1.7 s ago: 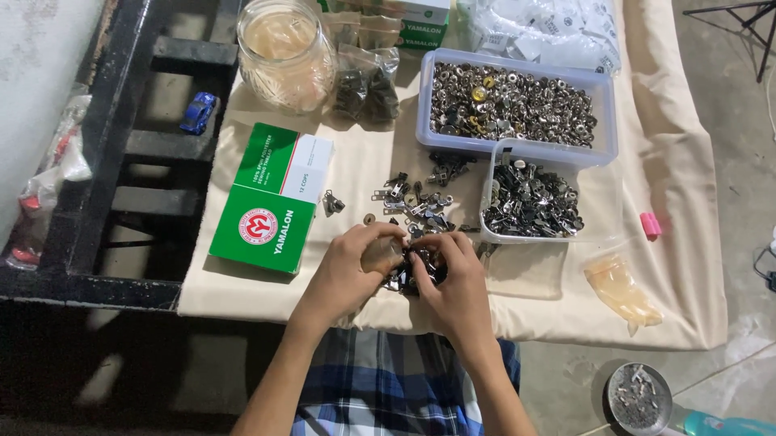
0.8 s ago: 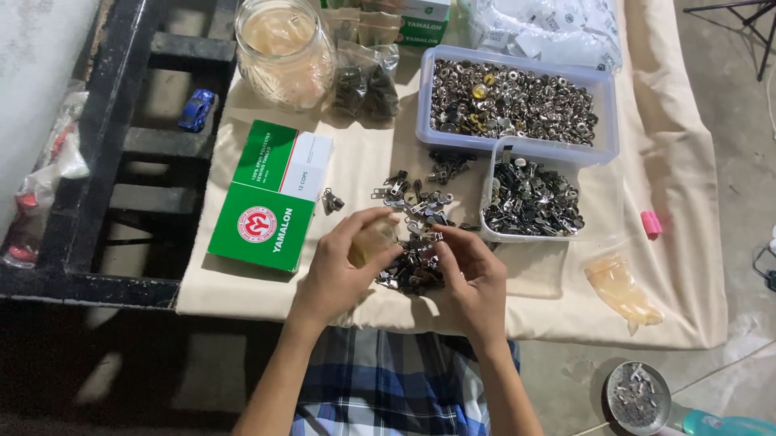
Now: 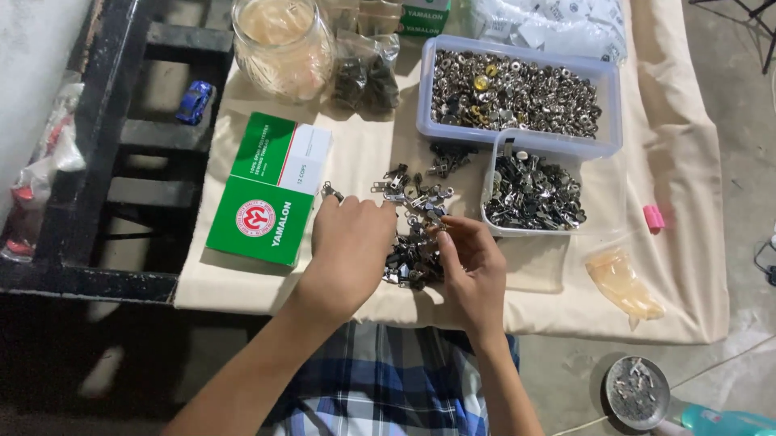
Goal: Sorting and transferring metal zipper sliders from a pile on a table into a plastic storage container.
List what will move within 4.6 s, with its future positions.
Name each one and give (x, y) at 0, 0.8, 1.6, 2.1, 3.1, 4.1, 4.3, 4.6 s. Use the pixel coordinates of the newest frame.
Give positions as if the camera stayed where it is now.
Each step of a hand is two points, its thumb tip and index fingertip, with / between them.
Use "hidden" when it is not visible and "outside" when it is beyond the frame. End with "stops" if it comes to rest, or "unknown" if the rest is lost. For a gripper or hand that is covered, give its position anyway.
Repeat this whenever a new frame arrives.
small amber plastic bag: hidden (378, 246) (368, 255) (394, 253) (375, 237) (383, 244) (378, 238) (363, 226)
pile of metal zipper sliders: (415, 248) (415, 248) (415, 248) (415, 248) (415, 248) (415, 248) (415, 248) (393, 246)
left hand: (373, 243)/(378, 228) (383, 249)/(395, 237) (373, 215)/(393, 195) (428, 277)/(424, 217) (382, 248)/(397, 216) (401, 248)/(412, 227) (397, 236)/(401, 215) (377, 215)/(380, 193)
right hand: (440, 235)/(440, 217) (428, 246)/(429, 231) (430, 244)/(439, 232) (435, 251)/(439, 236) (421, 248)/(424, 235) (417, 251)/(413, 221) (407, 254)/(402, 235) (403, 197)/(423, 164)

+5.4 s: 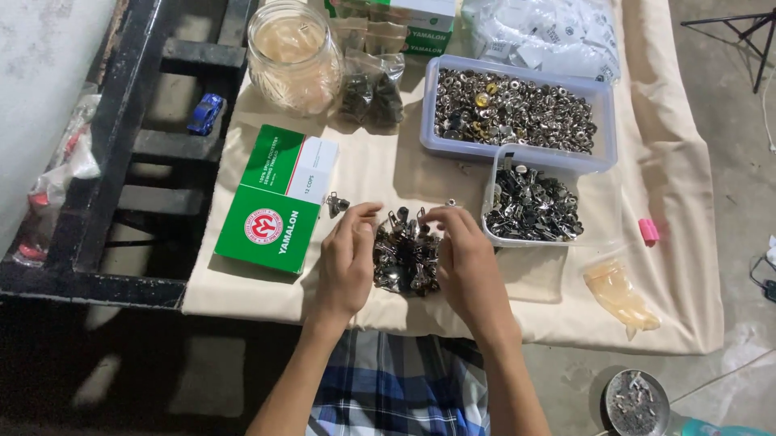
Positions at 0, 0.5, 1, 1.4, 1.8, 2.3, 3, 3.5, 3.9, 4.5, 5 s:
small amber plastic bag: (367, 228) (384, 239) (377, 241) (375, 242) (382, 243) (375, 247) (399, 254) (401, 256) (365, 229) (398, 254) (384, 242)
pile of metal zipper sliders: (406, 254) (408, 261) (413, 264) (424, 269) stops
left hand: (366, 220)/(383, 206) (381, 228)/(398, 226) (393, 233)/(406, 229) (393, 232)/(407, 227) (395, 236)/(407, 229) (397, 246)/(395, 211) (425, 277)/(421, 213) (420, 277)/(423, 215) (372, 220)/(380, 197) (425, 273)/(420, 224) (414, 246)/(405, 218)
right hand: (451, 239)/(420, 219) (411, 265)/(415, 242) (413, 258)/(415, 243) (445, 251)/(444, 254) (412, 266)/(407, 251) (439, 253)/(439, 238) (445, 250)/(448, 236) (441, 256)/(429, 255) (454, 255)/(446, 237) (449, 249)/(451, 239) (424, 252)/(427, 234)

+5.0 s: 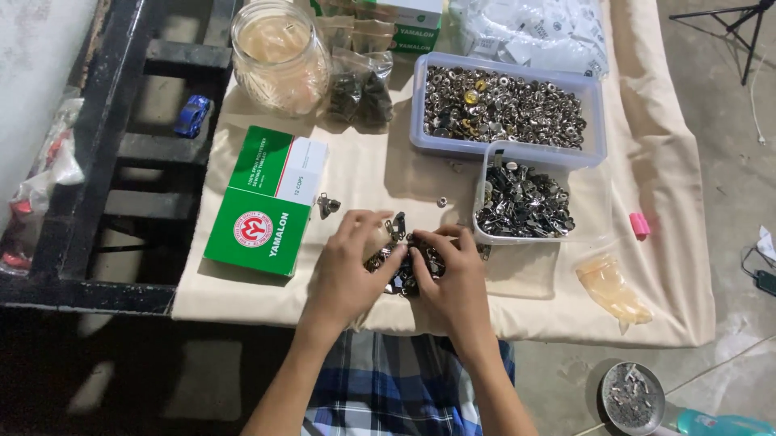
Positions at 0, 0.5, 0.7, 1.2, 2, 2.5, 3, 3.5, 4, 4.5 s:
small amber plastic bag: (373, 242) (383, 255) (378, 255) (383, 257) (380, 260) (384, 259) (382, 252) (366, 235) (366, 247) (353, 241)
left hand: (404, 245)/(394, 217) (401, 256)/(406, 248) (393, 256)/(404, 244) (398, 250)/(402, 245) (406, 254)/(416, 246) (411, 272)/(418, 225) (403, 262)/(402, 228) (384, 250)/(364, 233) (396, 262)/(378, 240) (375, 241)/(362, 225)
right hand: (415, 251)/(417, 233) (424, 250)/(426, 234) (434, 251)/(424, 231) (428, 252)/(424, 237) (415, 255)/(410, 247) (429, 262)/(434, 255) (427, 254)/(417, 239) (399, 265)/(398, 244) (399, 260)/(400, 247) (405, 269)/(406, 258)

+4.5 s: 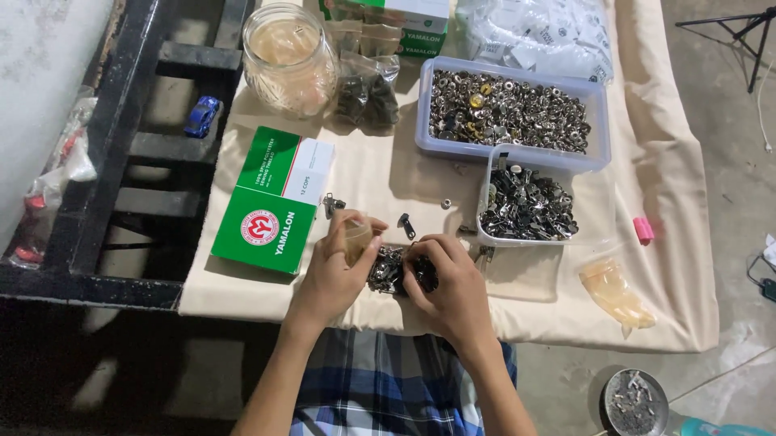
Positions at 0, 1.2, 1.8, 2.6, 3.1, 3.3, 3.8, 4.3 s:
small amber plastic bag: (356, 240) (385, 251) (394, 261) (366, 233) (367, 272) (371, 270) (373, 256) (377, 249)
pile of metal zipper sliders: (394, 269) (394, 269) (394, 269) (394, 269) (406, 271) (414, 271) (410, 268) (405, 268)
left hand: (378, 240)/(366, 224) (413, 260)/(414, 247) (414, 275)/(416, 245) (384, 224)/(373, 222) (387, 290)/(384, 256) (388, 281)/(391, 255) (393, 263)/(391, 251) (386, 246)/(382, 271)
right hand: (408, 268)/(408, 257) (423, 254)/(424, 242) (426, 263)/(426, 253) (423, 254)/(421, 242) (396, 286)/(398, 263) (401, 289)/(401, 262) (428, 279)/(434, 256) (420, 277)/(426, 252)

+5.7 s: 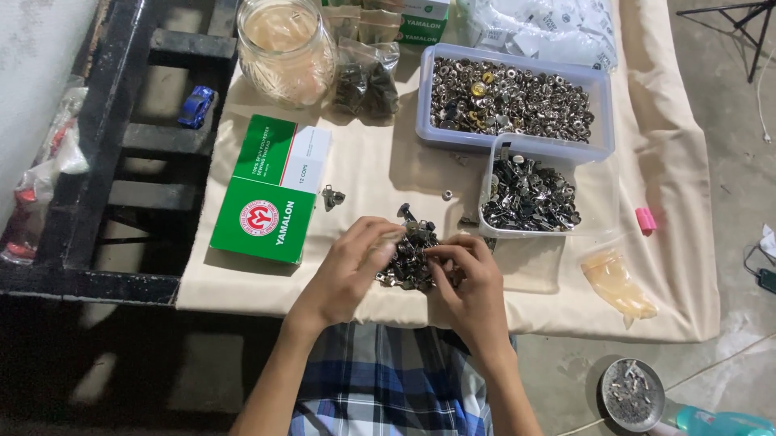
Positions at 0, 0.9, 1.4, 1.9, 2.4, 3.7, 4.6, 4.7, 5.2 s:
small amber plastic bag: (381, 252) (372, 243) (381, 240) (388, 256) (391, 262) (375, 229) stops
left hand: (391, 244)/(407, 232) (393, 236)/(395, 223) (395, 245)/(396, 222) (407, 267)/(410, 235) (407, 277)/(411, 247) (372, 228)/(386, 224) (365, 227)/(380, 220) (368, 223)/(383, 224) (372, 225)/(372, 237)
right hand: (431, 263)/(426, 252) (424, 252)/(432, 236) (434, 251)/(433, 236) (433, 253)/(429, 239) (430, 275)/(430, 251) (477, 273)/(474, 248) (430, 254)/(428, 245) (426, 255)/(426, 242) (396, 279)/(426, 234)

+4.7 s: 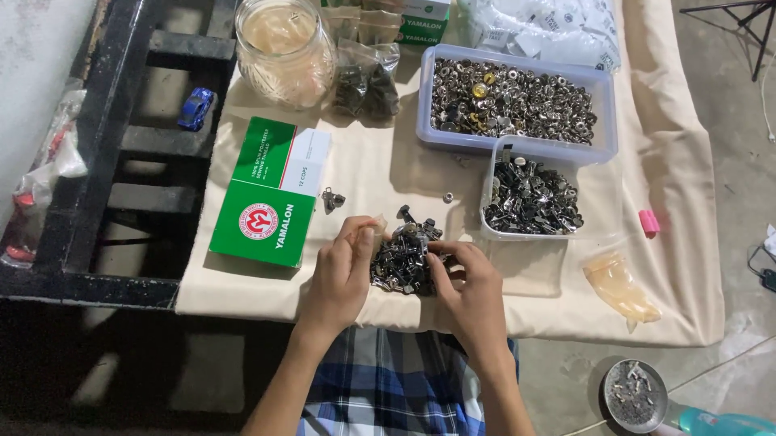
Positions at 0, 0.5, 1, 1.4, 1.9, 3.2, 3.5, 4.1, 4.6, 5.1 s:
small amber plastic bag: (373, 230) (372, 232) (384, 244) (375, 238) (384, 252) (382, 246) (392, 258) (396, 266) stops
pile of metal zipper sliders: (405, 258) (410, 255) (412, 259) (409, 259) (424, 258) (424, 247) stops
left hand: (368, 226)/(383, 227) (372, 228)/(373, 239) (379, 225)/(393, 246) (365, 216)/(384, 233) (414, 251)/(399, 239) (398, 249)/(402, 221) (411, 282)/(414, 231) (413, 292)/(416, 244) (398, 287)/(416, 233) (394, 282)/(415, 237)
right hand: (426, 257)/(427, 244) (397, 282)/(427, 237) (407, 267)/(430, 240) (427, 255)/(430, 237) (433, 276)/(433, 234) (441, 258)/(439, 254) (443, 259)/(445, 252) (427, 269)/(431, 257) (419, 280)/(413, 268) (412, 280)/(408, 273)

